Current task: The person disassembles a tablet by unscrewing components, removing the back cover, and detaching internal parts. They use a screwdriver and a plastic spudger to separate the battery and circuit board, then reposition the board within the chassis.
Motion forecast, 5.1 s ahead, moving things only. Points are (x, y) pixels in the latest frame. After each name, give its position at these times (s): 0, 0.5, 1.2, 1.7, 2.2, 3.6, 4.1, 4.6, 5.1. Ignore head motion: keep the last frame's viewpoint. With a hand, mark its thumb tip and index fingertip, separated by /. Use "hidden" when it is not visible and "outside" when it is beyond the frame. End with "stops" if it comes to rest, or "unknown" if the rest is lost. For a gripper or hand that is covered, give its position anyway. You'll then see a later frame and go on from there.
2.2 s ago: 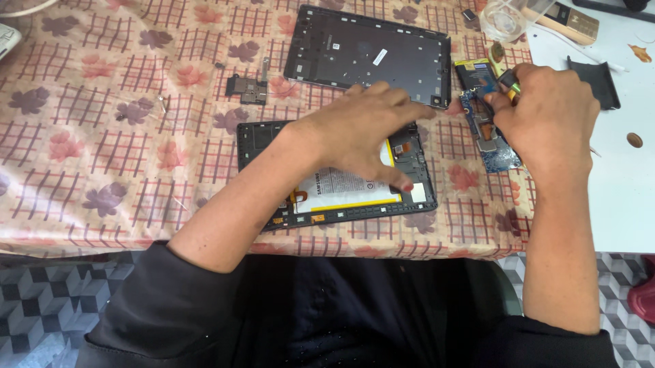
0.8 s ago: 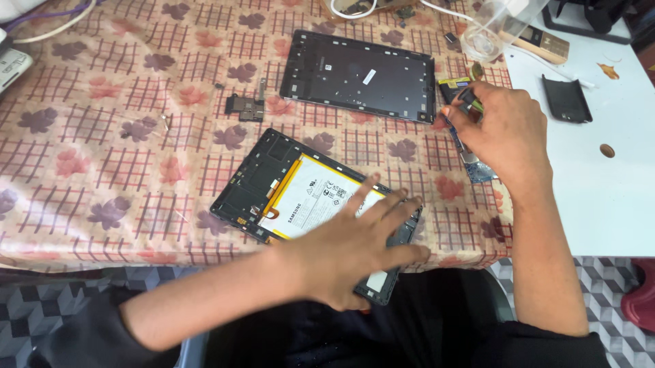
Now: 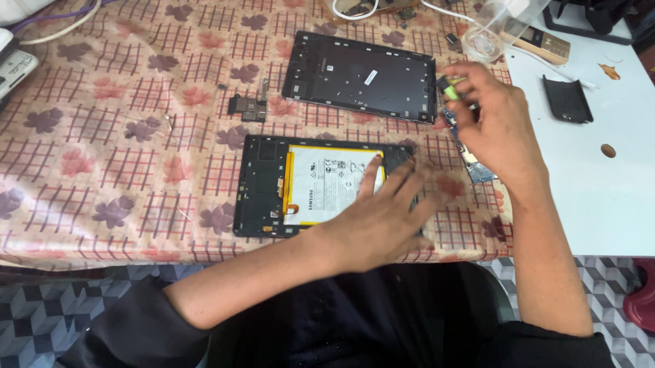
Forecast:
open tablet chassis with white battery: (330, 188) (331, 167) (331, 174) (333, 180) stops
black and green screwdriver: (463, 108) (453, 152) stops
yellow toothbrush: (484, 99) (484, 99) (490, 119) (503, 93) (456, 140) (470, 141) (466, 136) (465, 135) (454, 135)
left hand: (426, 246)/(444, 192) (424, 199)/(417, 129) (360, 161)/(358, 115) (354, 170)/(357, 128) (352, 176)/(349, 138) (370, 194)/(374, 165) stops
right hand: (456, 103)/(448, 73) (431, 149)/(434, 136) (489, 109)/(503, 108) (498, 84)/(496, 69) (459, 154)/(452, 137) (462, 149)/(458, 139) (455, 145)/(459, 134) (452, 142)/(456, 130) (443, 141)/(444, 136)

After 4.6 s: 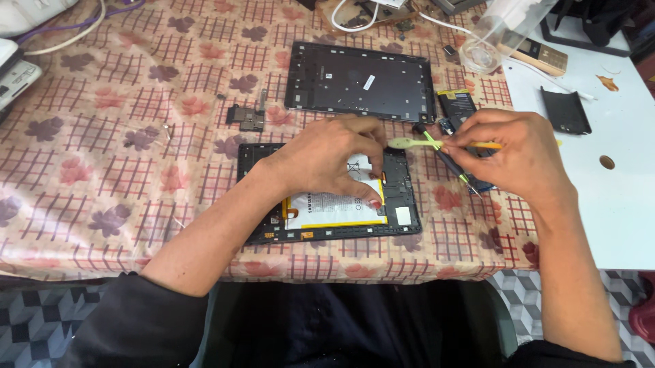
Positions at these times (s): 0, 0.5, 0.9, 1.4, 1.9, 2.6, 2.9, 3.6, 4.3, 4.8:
yellow toothbrush: (463, 145) (452, 146) (453, 153) (452, 147) (456, 159) (462, 162) (466, 162) (468, 180) (473, 199) (453, 181)
right hand: (450, 152)/(454, 140) (441, 151)/(442, 146) (437, 158)/(442, 154) (438, 154)/(442, 148) (448, 170)/(444, 159) (457, 173)/(450, 164) (464, 173)/(456, 161) (467, 189)/(462, 181) (478, 210)/(464, 199) (449, 192)/(452, 184)

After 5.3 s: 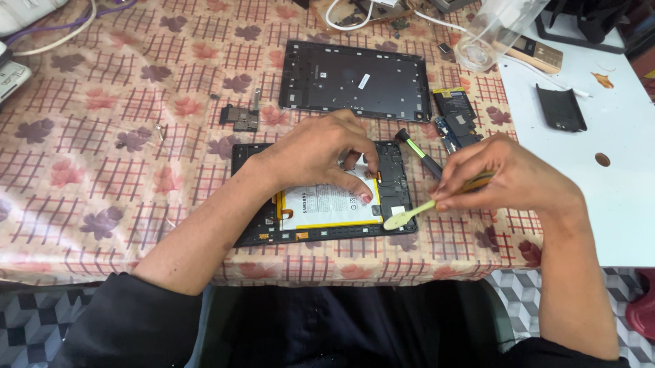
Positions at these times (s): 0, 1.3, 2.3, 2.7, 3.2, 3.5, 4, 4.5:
yellow toothbrush: (446, 197) (461, 180) (451, 198) (447, 180) (449, 202) (457, 199) (467, 188) (477, 196)
left hand: (363, 202)/(371, 169) (361, 200)/(371, 168) (363, 200)/(370, 170) (369, 192)/(372, 169) stops
right hand: (447, 209)/(443, 201) (462, 191)/(464, 182) (453, 210)/(450, 202) (452, 193)/(444, 181) (453, 212)/(442, 204) (465, 207)/(454, 198) (469, 198)/(463, 185) (477, 205)/(469, 196)

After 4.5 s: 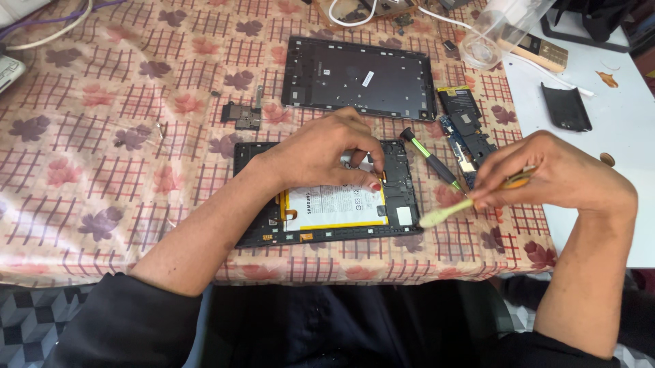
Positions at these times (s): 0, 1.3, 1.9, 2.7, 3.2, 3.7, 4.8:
open tablet chassis with white battery: (329, 193) (329, 193) (329, 193) (329, 193) (329, 193) (328, 191) (284, 191)
yellow toothbrush: (481, 197) (458, 157) (472, 177) (449, 148) (470, 149) (472, 143) (454, 149)
left hand: (375, 192)/(378, 169) (375, 192)/(378, 169) (376, 192)/(378, 170) (372, 191)/(375, 170) (371, 191)/(372, 170) (384, 244)/(404, 144) (297, 303)/(317, 276)
right hand: (481, 207)/(473, 197) (459, 168)/(455, 155) (473, 188)/(465, 176) (434, 155)/(437, 145) (471, 161)/(472, 145) (464, 152)/(465, 137) (440, 164)/(436, 140)

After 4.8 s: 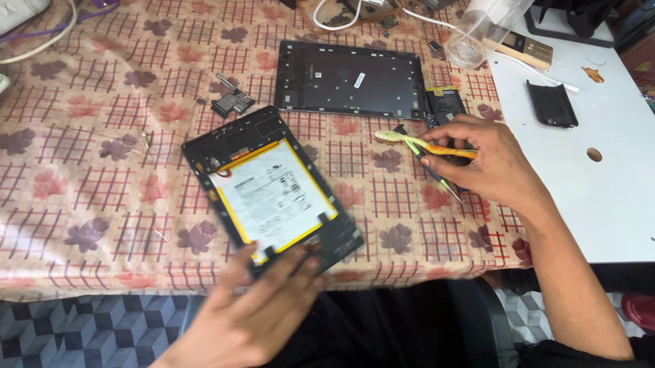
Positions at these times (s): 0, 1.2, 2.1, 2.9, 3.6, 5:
open tablet chassis with white battery: (272, 196) (284, 181) (290, 179) stops
yellow toothbrush: (440, 149) (401, 118) (396, 132) (411, 149) (416, 139) (376, 161)
left hand: (286, 308)/(306, 281) (302, 242)/(350, 149) (334, 142)/(338, 135) (326, 149)/(328, 146) (330, 174)/(338, 162) (333, 174)/(344, 155)
right hand: (427, 165)/(422, 141) (393, 125)/(391, 125) (391, 139)/(382, 128) (410, 157)/(394, 147) (415, 148)/(403, 138) (377, 172)/(372, 161)

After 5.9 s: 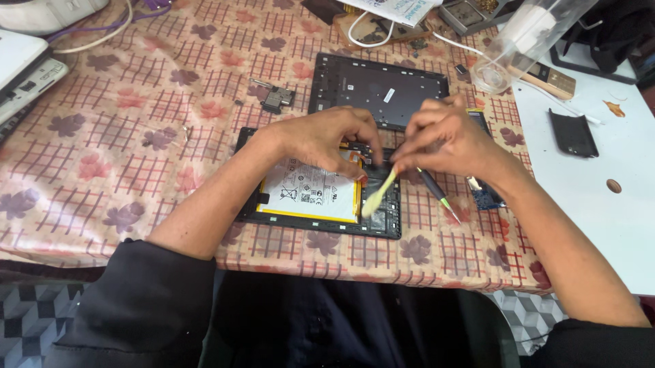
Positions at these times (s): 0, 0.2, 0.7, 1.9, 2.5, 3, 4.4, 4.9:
yellow toothbrush: (401, 164) (419, 141) (422, 148) (435, 135) (451, 138) (460, 119) (439, 156) (415, 153)
left hand: (358, 184)/(373, 169) (356, 183)/(365, 175) (352, 182)/(364, 181) (357, 182)/(364, 171) stops
right hand: (403, 174)/(402, 162) (412, 148)/(414, 135) (419, 154)/(419, 142) (430, 142)/(437, 129) (447, 143)/(446, 130) (446, 133)/(463, 119) (436, 166)/(431, 154) (413, 161)/(413, 147)

